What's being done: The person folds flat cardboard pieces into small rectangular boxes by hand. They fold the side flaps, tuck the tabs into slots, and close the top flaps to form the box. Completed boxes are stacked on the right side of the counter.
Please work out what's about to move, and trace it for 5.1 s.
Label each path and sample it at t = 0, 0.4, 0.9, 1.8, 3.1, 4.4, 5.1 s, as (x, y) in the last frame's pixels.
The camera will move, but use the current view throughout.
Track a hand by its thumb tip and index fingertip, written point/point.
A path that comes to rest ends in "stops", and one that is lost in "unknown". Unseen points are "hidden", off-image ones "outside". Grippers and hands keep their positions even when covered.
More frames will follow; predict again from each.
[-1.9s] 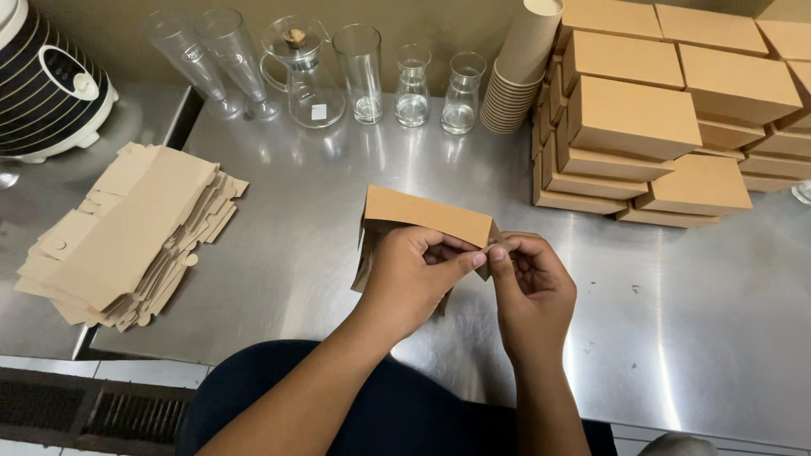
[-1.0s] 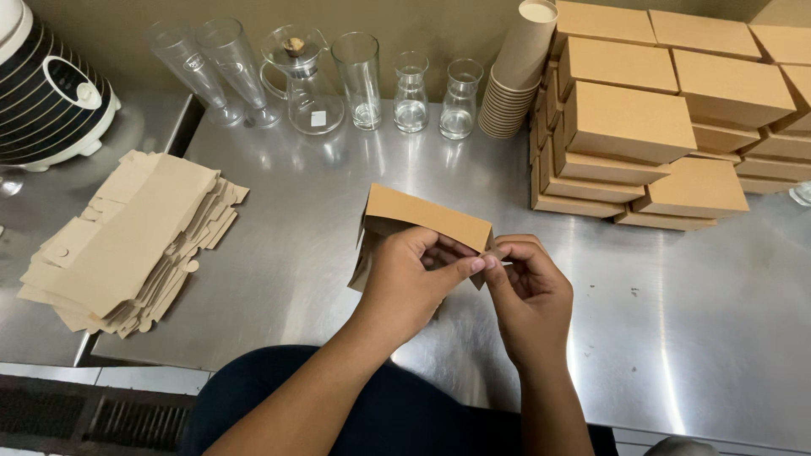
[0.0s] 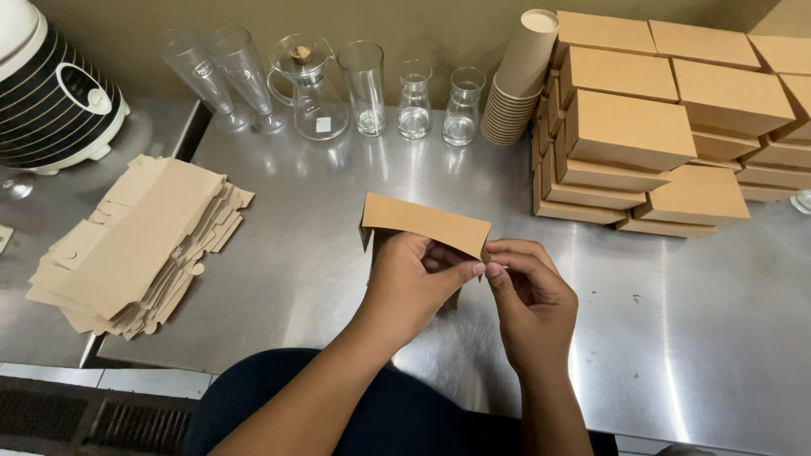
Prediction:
folded brown cardboard box: (424, 233) (450, 239) (447, 232) (446, 227) (475, 249) (455, 251) (452, 252)
left hand: (486, 266)/(478, 252) (485, 252)/(476, 244) (457, 224)/(444, 253) (390, 175)/(421, 182) (449, 246)/(457, 209) (442, 235)/(452, 222) (449, 240)/(455, 222)
right hand: (488, 262)/(487, 261) (476, 261)/(469, 246) (464, 264)/(494, 241) (439, 280)/(471, 231) (523, 257)/(509, 212) (423, 306)/(457, 250) (419, 311)/(448, 249)

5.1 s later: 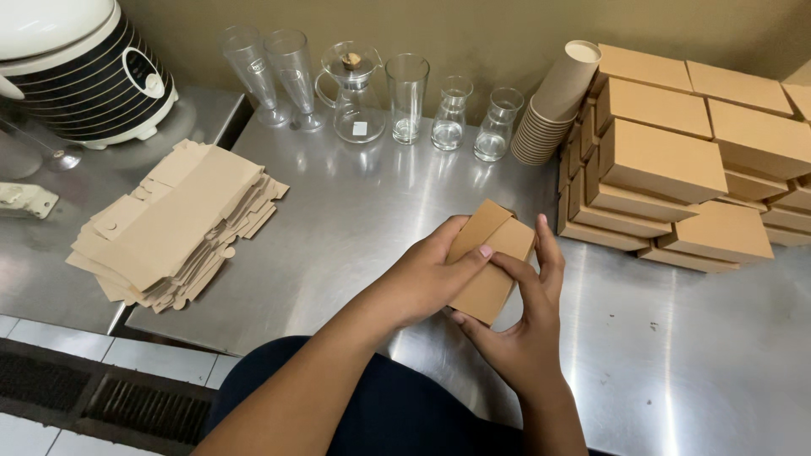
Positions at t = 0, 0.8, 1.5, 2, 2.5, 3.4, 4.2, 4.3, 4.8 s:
folded brown cardboard box: (489, 260) (502, 250) (486, 280) (505, 265) (487, 279) (516, 273) (539, 290) (528, 273) (511, 223)
left hand: (489, 247)/(491, 232) (491, 251)/(493, 238) (464, 285)/(495, 249) (472, 293)/(484, 218) (487, 298)/(496, 270) (487, 284)/(495, 251) (541, 324)/(540, 262) (520, 315)/(513, 245) (498, 238)/(457, 184)
right hand: (453, 312)/(486, 256) (489, 290)/(484, 293) (495, 315)/(536, 230) (527, 297)/(556, 238) (480, 304)/(500, 252) (596, 271)/(568, 235) (565, 271)/(531, 237) (552, 271)/(528, 242) (504, 266)/(550, 235)

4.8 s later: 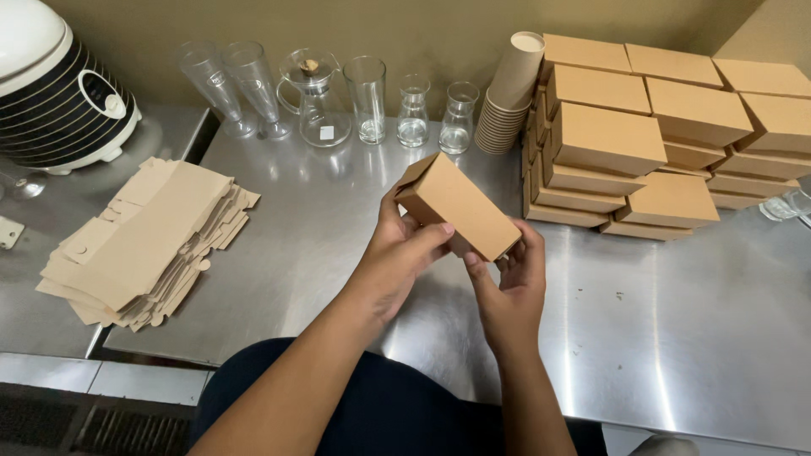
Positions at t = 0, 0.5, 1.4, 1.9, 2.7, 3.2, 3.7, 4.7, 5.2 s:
folded brown cardboard box: (457, 208) (472, 232) (685, 184) stops
flat die-cut cardboard box blank: (144, 236) (144, 236) (144, 236) (144, 236) (142, 233) (138, 233) (309, 207) (444, 261) (470, 255)
left hand: (453, 225)/(416, 180) (432, 194)/(439, 227) (464, 342)/(456, 279) (458, 333)/(449, 287) (216, 222)/(213, 214) (186, 210)/(200, 228) (318, 202)/(325, 214) (415, 228)/(418, 221) (423, 222)/(423, 217)
right hand: (465, 252)/(506, 220) (467, 267)/(512, 232) (656, 223)/(690, 196) (648, 230)/(672, 205) (448, 288)/(448, 261) (448, 287)/(449, 261) (462, 255)/(453, 242) (498, 245)/(501, 233) (516, 238)/(522, 226)

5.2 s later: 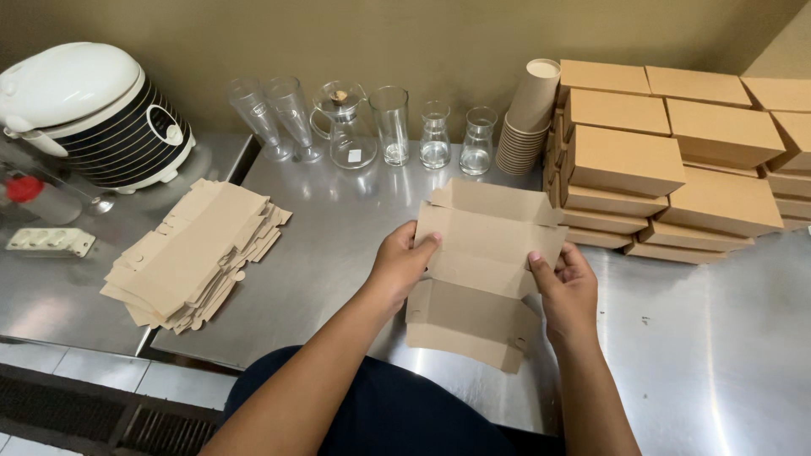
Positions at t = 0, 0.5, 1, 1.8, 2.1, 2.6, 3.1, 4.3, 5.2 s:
flat die-cut cardboard box blank: (482, 270) (452, 250) (437, 266) (448, 253) (475, 288) (484, 307) (481, 312) (498, 290) (466, 288)
left hand: (438, 237)/(440, 232) (407, 220)/(403, 217) (472, 269)/(489, 233) (423, 209)/(418, 206) (439, 247)/(439, 226) (448, 236)/(460, 228) (452, 247)/(460, 239) (497, 229)/(511, 209) (480, 237)/(488, 233)
right hand: (532, 254)/(539, 242) (510, 274)/(518, 249) (495, 274)/(496, 266) (511, 263)/(517, 247) (547, 257)/(545, 244) (540, 253)/(539, 245) (532, 257)/(533, 253) (610, 247)/(590, 254) (551, 279)/(548, 297)

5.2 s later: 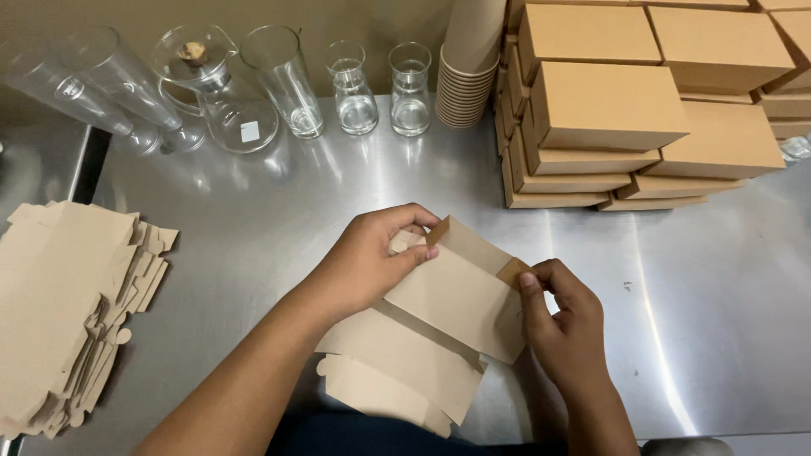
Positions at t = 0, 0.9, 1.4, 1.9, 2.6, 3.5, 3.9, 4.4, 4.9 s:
flat die-cut cardboard box blank: (428, 323) (439, 319) (433, 319) (434, 326) (454, 319) (457, 333) (457, 333) (459, 327) (464, 326)
left hand: (436, 247)/(445, 238) (437, 239)/(443, 224) (431, 245)/(440, 227) (431, 249)/(444, 235) (428, 244)/(438, 215) (435, 243)/(434, 245) (431, 233)/(438, 243) (437, 251)/(445, 215) (438, 249)/(451, 241)
right hand: (528, 277)/(527, 299) (531, 269)/(529, 299) (518, 278)/(527, 296) (518, 273)/(524, 288) (545, 261)/(542, 257) (533, 264)/(533, 262) (530, 265)/(533, 262) (538, 266)/(550, 247) (544, 274)/(540, 273)

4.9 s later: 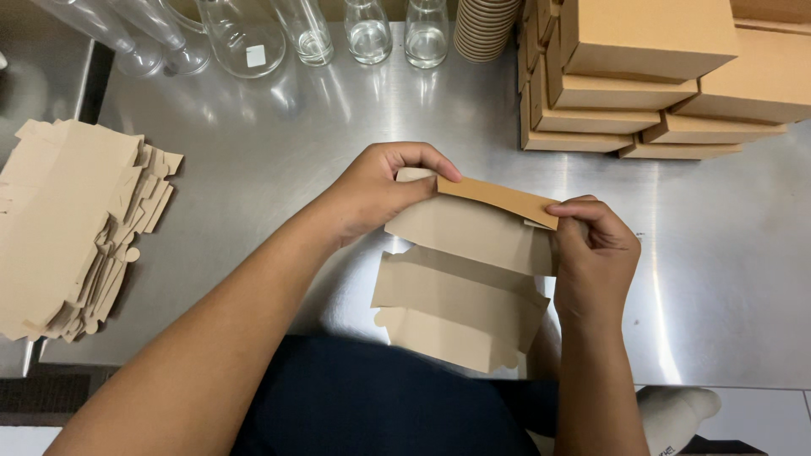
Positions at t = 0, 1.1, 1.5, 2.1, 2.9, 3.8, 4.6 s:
flat die-cut cardboard box blank: (466, 263) (418, 250) (425, 256) (435, 268) (443, 289) (432, 271) (396, 233)
left hand: (446, 181)/(459, 173) (435, 176)/(438, 155) (445, 188)/(450, 172) (484, 213)/(493, 211) (510, 236)/(525, 243) (476, 212)/(486, 219) (434, 160)/(439, 156)
right hand: (555, 216)/(550, 215) (507, 231)/(511, 225) (501, 238)/(502, 237) (508, 239)/(508, 244) (522, 234)/(521, 241) (505, 224)/(506, 251) (478, 236)/(481, 256)

